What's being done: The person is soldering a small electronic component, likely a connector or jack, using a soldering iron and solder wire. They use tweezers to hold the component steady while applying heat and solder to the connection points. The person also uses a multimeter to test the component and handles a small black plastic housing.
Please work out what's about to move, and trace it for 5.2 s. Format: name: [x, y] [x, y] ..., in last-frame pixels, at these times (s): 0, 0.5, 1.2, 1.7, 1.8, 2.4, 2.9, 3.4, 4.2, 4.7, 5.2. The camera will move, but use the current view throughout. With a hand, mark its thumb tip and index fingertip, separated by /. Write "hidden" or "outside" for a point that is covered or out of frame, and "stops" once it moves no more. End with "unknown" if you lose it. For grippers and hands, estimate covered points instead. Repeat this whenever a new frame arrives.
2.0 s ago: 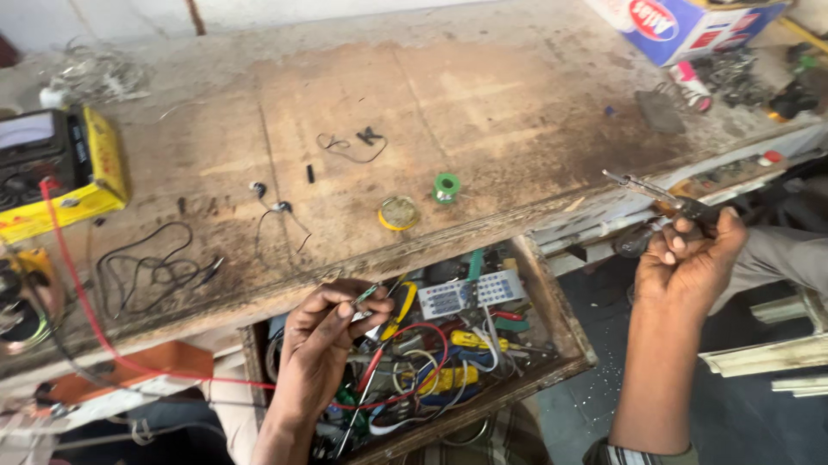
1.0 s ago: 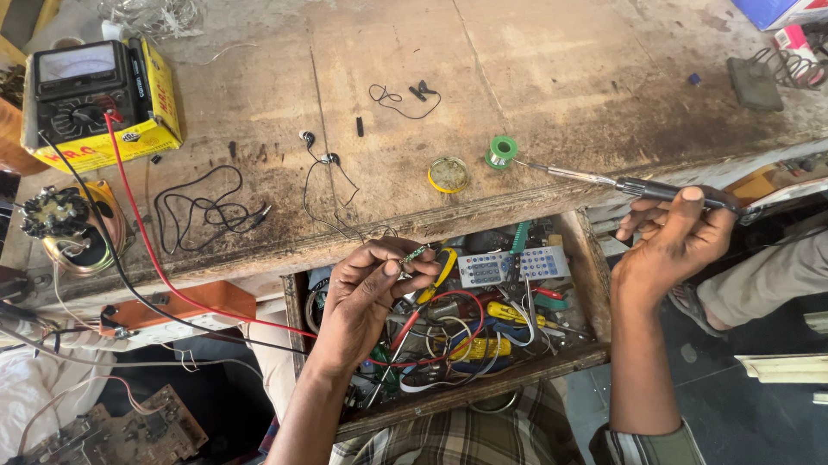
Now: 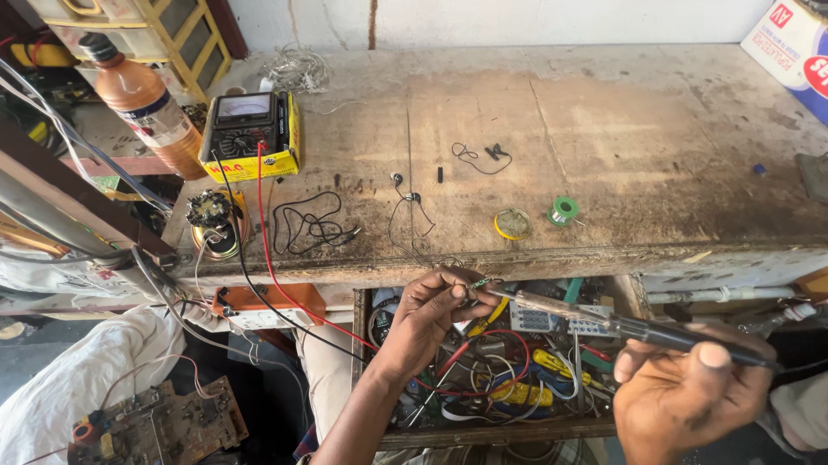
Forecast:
soldering iron with black handle: [618, 325] [598, 330] [592, 348] [588, 351] [590, 352] [586, 353] [599, 356] [641, 322] [509, 251] [510, 256] [515, 258]
small green circuit board with thin wire: [479, 283] [481, 286] [479, 283] [480, 283] [481, 283] [480, 283] [477, 285] [480, 287] [483, 299] [486, 307] [485, 307]
left hand: [458, 288]/[469, 292] [458, 290]/[470, 295] [458, 290]/[471, 293] [457, 290]/[469, 294] [458, 290]/[470, 295] [456, 291]/[470, 294] [457, 291]/[470, 296] [457, 290]/[471, 296] [460, 298]/[474, 307] [465, 302]/[480, 306] [466, 302]/[482, 299]
right hand: [716, 341]/[700, 334] [682, 352]/[672, 340] [676, 383]/[695, 359] [646, 389]/[676, 375] [663, 391]/[689, 373] [658, 398]/[676, 373] [679, 396]/[698, 375] [724, 388]/[741, 365] [516, 303]/[525, 276] [499, 317]/[527, 278] [503, 317]/[532, 281]

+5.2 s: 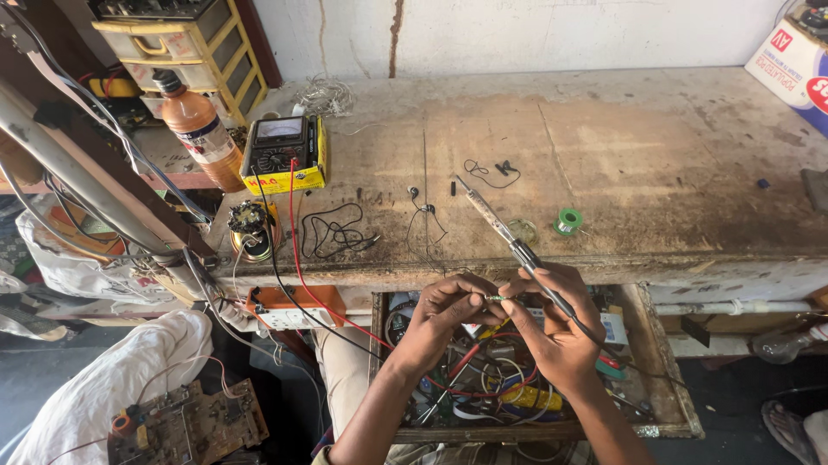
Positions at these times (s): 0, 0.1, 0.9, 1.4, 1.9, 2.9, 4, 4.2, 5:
left hand: [477, 294]/[492, 293] [476, 295]/[490, 292] [484, 299]/[481, 290] [481, 294]/[480, 290] [444, 290]/[440, 284] [465, 285]/[470, 296] [471, 286]/[472, 297] [470, 287]/[475, 296] [474, 289]/[476, 288]
right hand: [512, 308]/[537, 272] [511, 308]/[537, 272] [508, 303]/[533, 264] [504, 300]/[528, 265] [507, 293]/[541, 257] [492, 302]/[526, 272] [494, 303]/[523, 275] [495, 302]/[527, 273] [502, 298]/[536, 270]

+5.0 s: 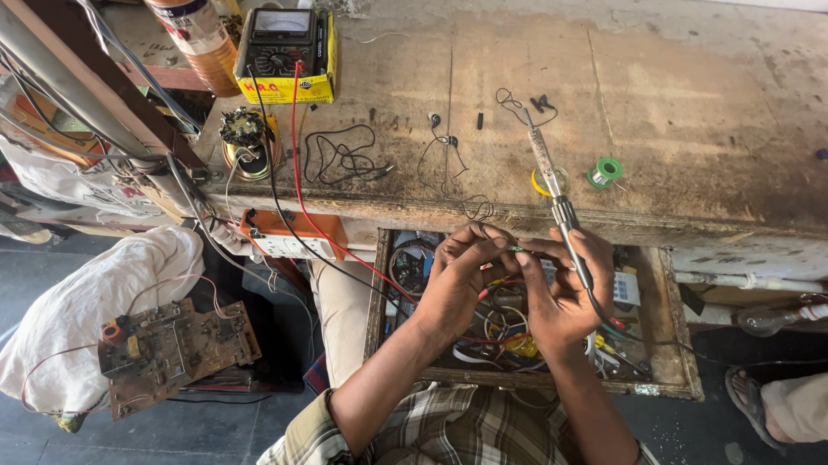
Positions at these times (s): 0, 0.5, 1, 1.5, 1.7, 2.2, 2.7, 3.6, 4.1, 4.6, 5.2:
soldering iron with black handle: [563, 212] [562, 213] [565, 213] [578, 215] [576, 215] [573, 216] [581, 217] [576, 220] stops
right hand: [525, 258]/[573, 232] [526, 260]/[572, 235] [526, 260]/[575, 235] [533, 258]/[588, 238] [532, 258]/[587, 238] [530, 259]/[585, 239] [535, 258]/[593, 240] [533, 262]/[590, 244] [532, 261]/[588, 244] stops

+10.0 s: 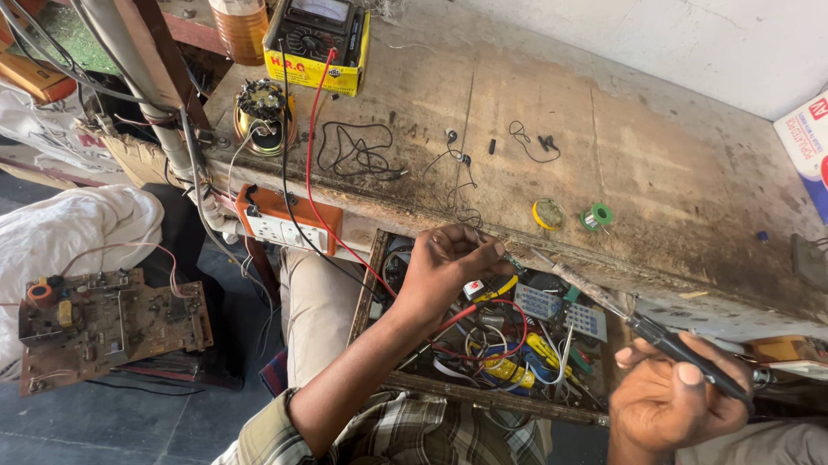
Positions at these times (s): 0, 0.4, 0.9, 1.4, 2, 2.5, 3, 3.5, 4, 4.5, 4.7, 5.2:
soldering iron with black handle: [643, 325] [645, 324] [646, 323] [647, 325] [618, 259] [610, 249] [602, 251] [614, 250] [608, 250] [597, 255] [596, 257] [584, 261]
small green circuit board with thin wire: [510, 260] [518, 262] [516, 253] [519, 254] [543, 278] [541, 277] [541, 283] stops
left hand: [497, 248]/[495, 251] [496, 248]/[492, 252] [492, 237]/[487, 246] [491, 240]/[485, 245] [517, 260]/[520, 266] [526, 272]/[527, 280] [528, 276]/[531, 282] [520, 263]/[523, 270] [522, 265]/[524, 273] stops
right hand: [690, 368]/[684, 351] [700, 372]/[688, 351] [689, 368]/[683, 352] [693, 372]/[691, 355] [560, 299]/[620, 287] [544, 293]/[604, 272] [546, 295]/[599, 274] [549, 301]/[611, 273] [548, 299]/[605, 274] [547, 297]/[593, 278] [546, 299]/[590, 283] [543, 300]/[578, 289]

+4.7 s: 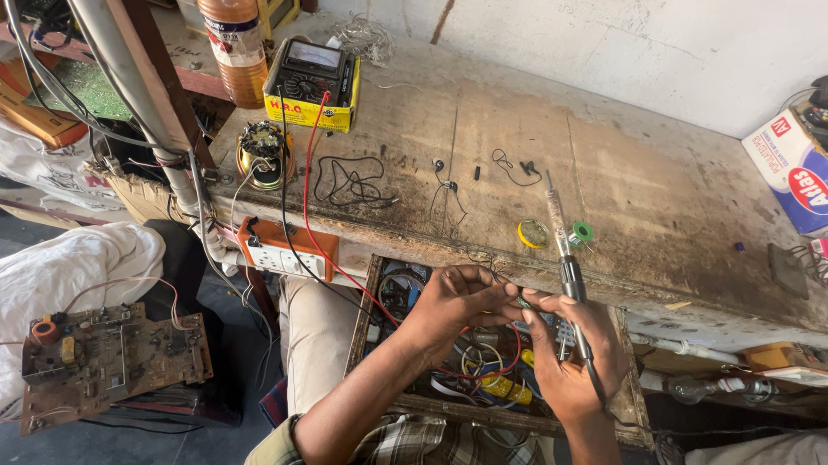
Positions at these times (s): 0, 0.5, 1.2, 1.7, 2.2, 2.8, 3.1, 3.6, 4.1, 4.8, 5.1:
soldering iron with black handle: [571, 273] [560, 276] [573, 279] [583, 280] [591, 280] [570, 276] [568, 276] [576, 274] [583, 276] [588, 279] [593, 282]
left hand: [506, 289]/[507, 295] [508, 288]/[507, 296] [508, 296]/[510, 289] [510, 293]/[507, 273] [506, 291]/[503, 281] [505, 285]/[507, 300] [501, 287]/[507, 299] [506, 287]/[507, 296] [512, 287]/[514, 298] stops
right hand: [529, 314]/[565, 297] [527, 316]/[556, 303] [527, 318]/[565, 302] [534, 317]/[577, 302] [539, 315]/[589, 300] [526, 315]/[567, 295] [524, 314]/[566, 295] [530, 314]/[576, 291] [534, 317]/[584, 294] [536, 319]/[589, 297] [540, 317]/[592, 300]

